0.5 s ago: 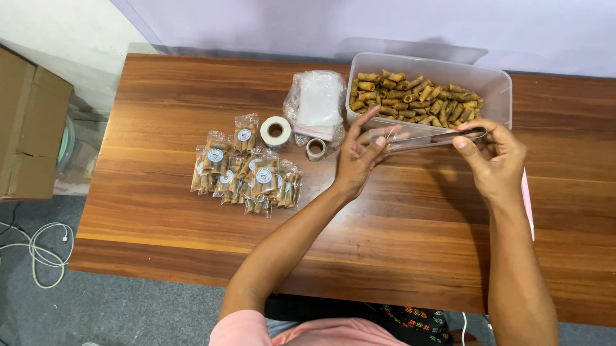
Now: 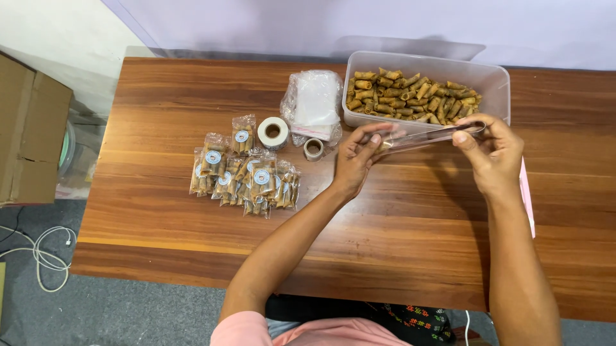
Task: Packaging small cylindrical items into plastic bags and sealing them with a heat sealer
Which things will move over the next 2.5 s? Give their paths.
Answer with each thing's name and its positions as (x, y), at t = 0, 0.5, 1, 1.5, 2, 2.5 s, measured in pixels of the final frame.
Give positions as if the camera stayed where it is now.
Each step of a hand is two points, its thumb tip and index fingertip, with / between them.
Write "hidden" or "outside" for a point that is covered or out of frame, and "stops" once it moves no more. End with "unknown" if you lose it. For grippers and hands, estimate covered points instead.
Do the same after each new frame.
metal tongs: (433, 136) (434, 135) (453, 133) (457, 132) (478, 108) (455, 106)
right hand: (456, 132)/(464, 124) (454, 134)/(462, 124) (475, 128)/(484, 118) (486, 127)/(494, 117) (493, 114)/(505, 108) (468, 110)/(483, 103)

